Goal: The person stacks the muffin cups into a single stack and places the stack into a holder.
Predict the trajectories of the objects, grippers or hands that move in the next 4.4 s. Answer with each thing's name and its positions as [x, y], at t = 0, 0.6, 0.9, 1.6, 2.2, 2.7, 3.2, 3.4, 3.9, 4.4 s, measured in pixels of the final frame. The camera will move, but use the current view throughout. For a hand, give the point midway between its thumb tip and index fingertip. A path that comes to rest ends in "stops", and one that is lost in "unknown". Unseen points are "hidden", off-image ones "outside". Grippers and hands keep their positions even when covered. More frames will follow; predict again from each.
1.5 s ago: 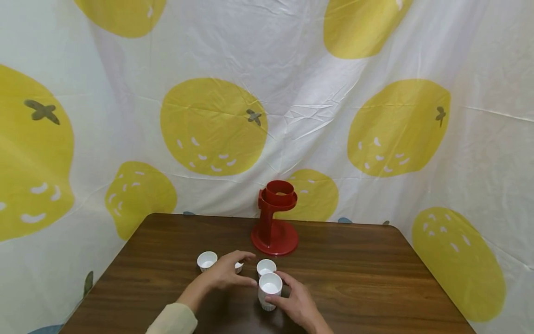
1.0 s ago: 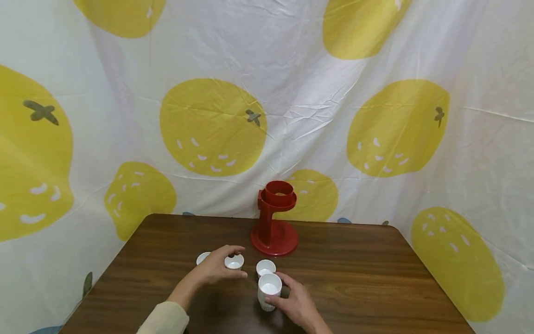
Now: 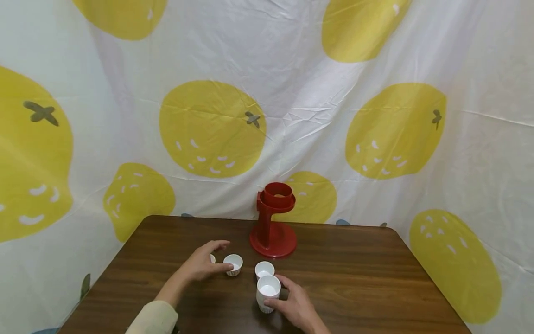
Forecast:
left hand: [237, 250] [227, 244] [224, 243] [215, 248] [212, 254] [213, 257] [214, 258] [213, 258] [212, 256] [217, 251]

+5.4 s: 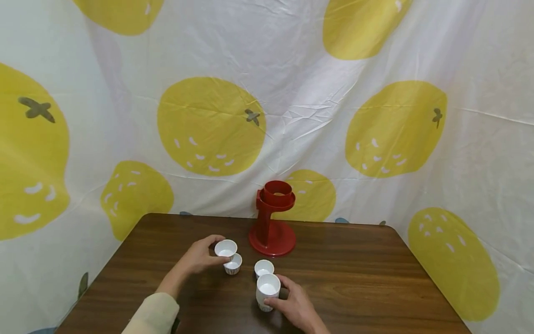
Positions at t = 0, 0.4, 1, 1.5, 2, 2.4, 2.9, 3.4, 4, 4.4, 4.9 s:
white paper muffin cup: [225, 250] [234, 249] [242, 250] [251, 254] [258, 259] [261, 262] [265, 266] [267, 271] [268, 275] [268, 278] [268, 282]
left hand: [232, 244] [240, 244] [249, 245] [257, 249] [263, 254] [266, 256] [270, 260] [272, 264] [273, 268] [274, 271] [272, 275]

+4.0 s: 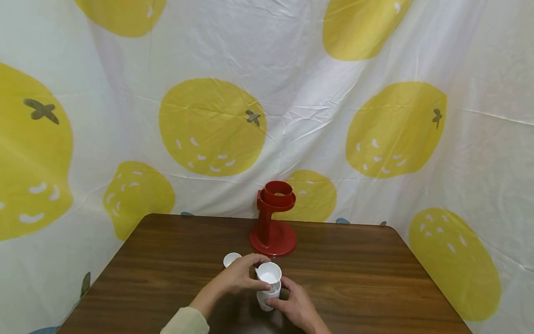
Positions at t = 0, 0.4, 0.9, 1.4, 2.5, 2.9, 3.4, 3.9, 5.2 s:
left hand: [274, 268] [275, 271] [273, 275] [273, 277] [266, 278] [260, 272] [252, 262] [244, 254] [236, 256]

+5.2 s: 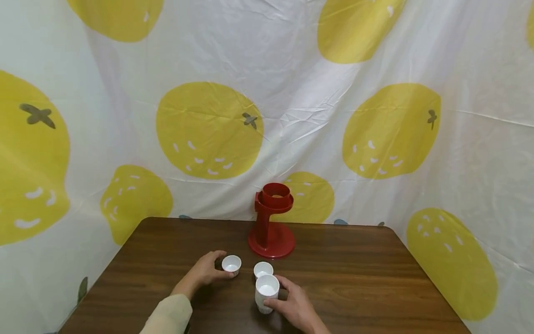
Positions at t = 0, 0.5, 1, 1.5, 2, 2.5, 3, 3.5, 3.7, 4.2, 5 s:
white paper muffin cup: [231, 265] [231, 265] [231, 266] [230, 263] [234, 262] [236, 260] [240, 259] [245, 257] [248, 257] [253, 258] [259, 262]
left hand: [235, 259] [236, 259] [236, 260] [236, 258] [239, 256] [242, 254] [245, 254] [250, 253] [253, 252] [258, 254] [263, 258]

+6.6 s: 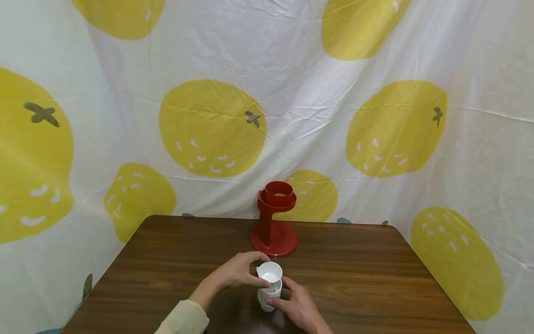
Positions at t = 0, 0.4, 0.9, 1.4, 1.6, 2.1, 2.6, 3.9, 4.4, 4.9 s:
left hand: [274, 269] [273, 271] [273, 273] [272, 277] [272, 278] [270, 278] [263, 272] [262, 261] [264, 262] [267, 264]

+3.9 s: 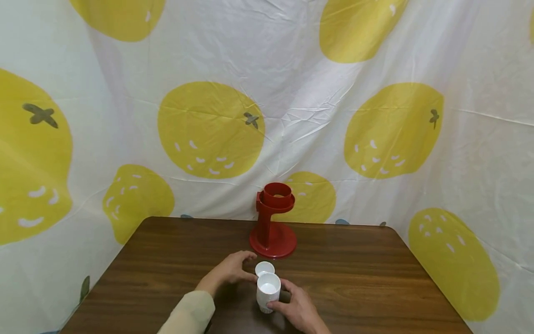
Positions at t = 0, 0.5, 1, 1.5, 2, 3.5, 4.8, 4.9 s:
white paper muffin cup: [264, 269] [264, 269] [265, 269] [263, 268] [260, 264] [262, 257] [268, 271] [268, 273]

